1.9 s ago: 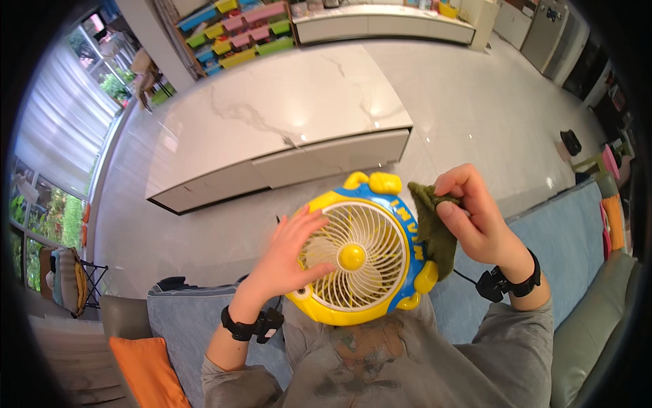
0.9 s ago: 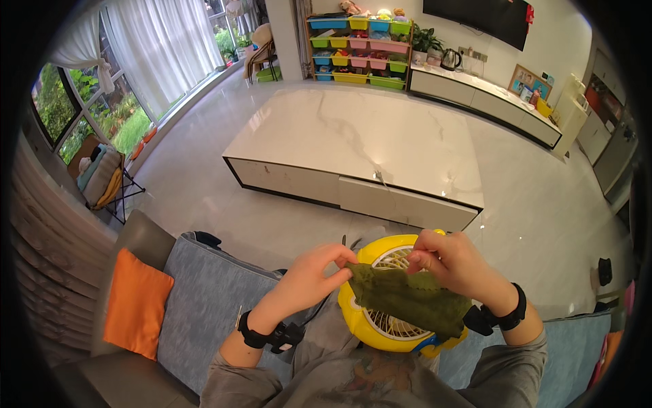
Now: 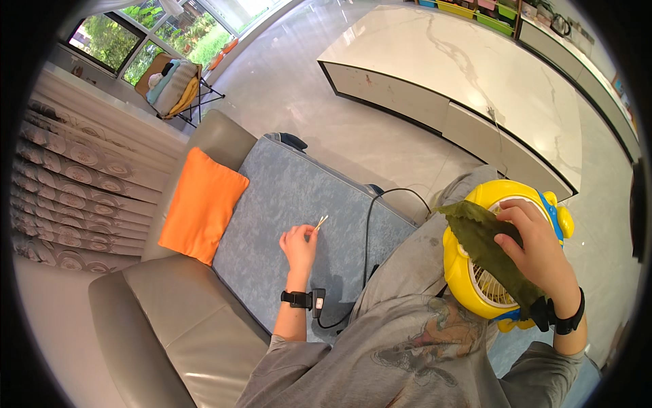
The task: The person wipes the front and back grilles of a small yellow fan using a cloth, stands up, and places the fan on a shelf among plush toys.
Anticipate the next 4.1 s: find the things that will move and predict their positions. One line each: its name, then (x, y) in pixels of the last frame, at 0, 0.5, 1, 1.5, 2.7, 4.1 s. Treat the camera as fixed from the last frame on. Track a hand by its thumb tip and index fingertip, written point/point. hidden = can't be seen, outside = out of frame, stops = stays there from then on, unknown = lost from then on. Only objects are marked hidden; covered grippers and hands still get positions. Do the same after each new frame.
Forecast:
olive green cloth: (491, 250) (495, 248) (588, 284) (579, 269) (528, 210) (547, 213)
left hand: (317, 232)/(313, 231) (411, 202)/(410, 182) (511, 259)/(519, 237) (499, 259)/(520, 245) (470, 241)/(483, 212) (486, 280)/(516, 226)
right hand: (500, 241)/(505, 221) (523, 272)/(534, 241) (595, 288)/(601, 278) (587, 263)/(595, 254) (534, 236)/(531, 210) (542, 231)/(552, 209)

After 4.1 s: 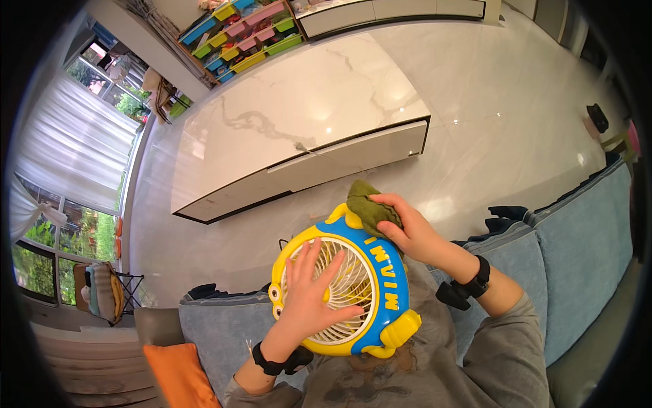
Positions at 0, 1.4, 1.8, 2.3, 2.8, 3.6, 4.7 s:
small yellow and blue fan: (342, 288) (348, 266) (345, 262) (339, 265) (342, 257) (333, 243) (343, 261)
olive green cloth: (370, 207) (426, 241) (419, 217) (373, 232) (362, 221) (298, 215) (381, 257)
left hand: (360, 311)/(344, 254) (306, 312)/(287, 270) (322, 297)/(305, 264) (333, 298)/(305, 264) (335, 284)/(303, 249) (255, 253)/(278, 239) (346, 297)/(315, 237)
right hand: (378, 226)/(372, 198) (425, 296)/(424, 239) (431, 239)/(420, 224) (389, 257)/(375, 238) (375, 236)/(365, 218) (331, 240)/(298, 217) (395, 275)/(378, 266)

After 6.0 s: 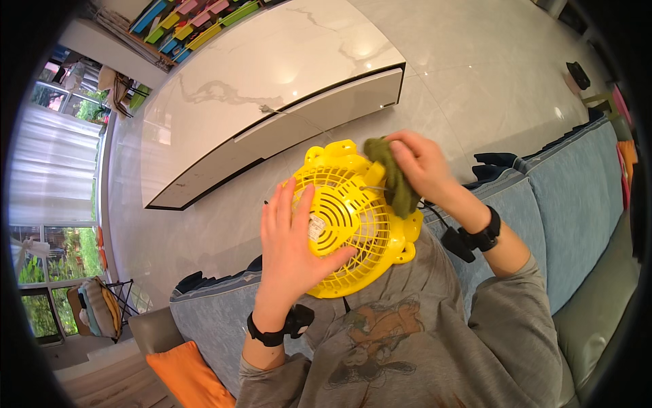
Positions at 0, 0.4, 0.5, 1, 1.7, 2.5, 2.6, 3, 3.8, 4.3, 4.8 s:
small yellow and blue fan: (341, 221) (341, 223) (338, 224) (343, 225) (344, 224) (331, 217) (328, 219) (329, 222) (329, 234) stops
olive green cloth: (393, 177) (397, 213) (396, 229) (407, 202) (407, 279) (346, 152) (341, 152) (391, 167) (397, 249) (341, 295) (375, 281)
left hand: (345, 250)/(309, 191) (341, 244)/(307, 188) (338, 243)/(304, 187) (336, 245)/(308, 188) (341, 246)/(310, 189) (366, 273)/(341, 206) (365, 271)/(338, 205) (364, 259)/(334, 195) (354, 237)/(315, 182) (345, 233)/(321, 173) (355, 234)/(328, 174)
right hand: (397, 147)/(388, 144) (405, 234)/(397, 209) (408, 252)/(395, 231) (407, 198)/(396, 186) (426, 280)/(409, 271) (351, 154)/(321, 156) (345, 156)/(315, 157) (413, 191)/(384, 170) (420, 271)/(392, 264) (364, 304)/(340, 299) (404, 296)/(377, 293)

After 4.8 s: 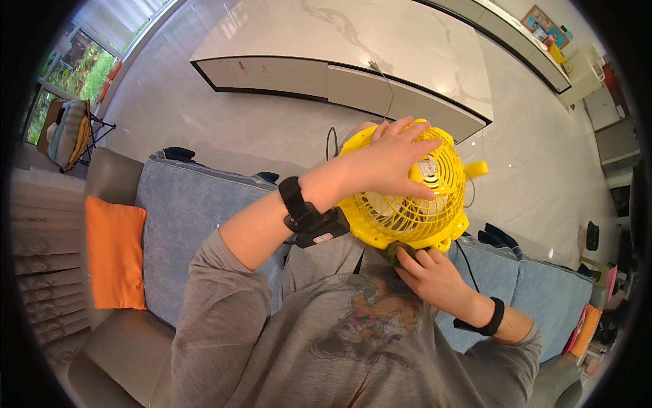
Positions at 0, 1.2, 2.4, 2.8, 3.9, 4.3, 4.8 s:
olive green cloth: (397, 252) (357, 136) (393, 174) (386, 175) stops
pair of cotton swabs: (217, 240) (217, 240) (217, 240) (217, 240) (220, 229) (226, 225) (295, 215)
left hand: (427, 198)/(436, 142) (362, 152)/(382, 136) (375, 202)/(399, 141) (330, 185)/(322, 136) (219, 237)/(216, 238) (224, 231)/(222, 231) (342, 237)/(344, 233)
right hand: (413, 279)/(394, 263) (423, 204)/(433, 162) (440, 182)/(455, 138) (414, 216)/(418, 175) (371, 240)/(369, 222) (367, 244)/(361, 227) (371, 249)/(350, 223)

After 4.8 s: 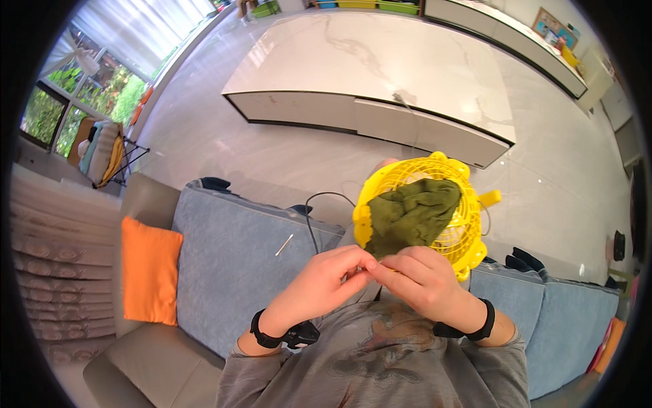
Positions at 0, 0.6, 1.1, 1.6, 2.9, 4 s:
olive green cloth: (410, 214) (423, 206) (427, 199) (429, 208) (439, 239) (487, 266)
pair of cotton swabs: (325, 250) (452, 232) (448, 238) (458, 226) hidden hidden
left hand: (366, 273)/(368, 269) (413, 240)/(417, 221) (436, 244)/(438, 234) (429, 233)/(443, 209) (439, 219)/(456, 203) (493, 251)/(528, 247)
right hand: (392, 284)/(372, 262) (460, 248)/(457, 230) (445, 243)/(450, 228) (451, 239)/(460, 236) (469, 216)/(459, 210) (548, 244)/(480, 197)

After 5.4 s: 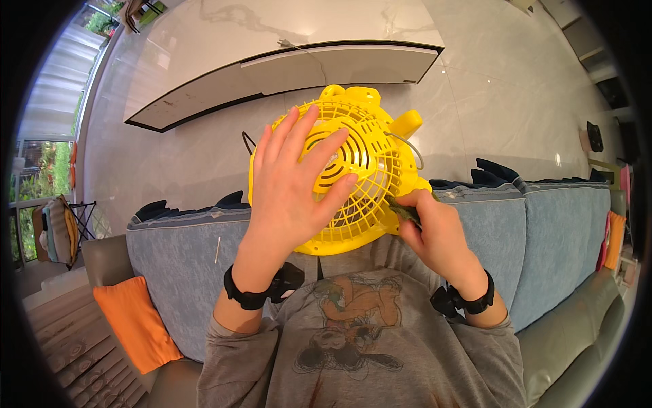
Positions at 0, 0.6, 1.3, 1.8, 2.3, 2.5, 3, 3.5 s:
olive green cloth: (405, 212) (432, 220) (407, 219) (418, 211) (413, 208) (430, 214) (412, 209) (416, 201)
right hand: (402, 222)/(403, 201) (421, 233)/(429, 214) (401, 228)/(404, 209) (415, 224)/(418, 203) (410, 220)/(412, 199) (422, 225)/(427, 206) (408, 219)/(410, 199) (415, 209)/(415, 190)

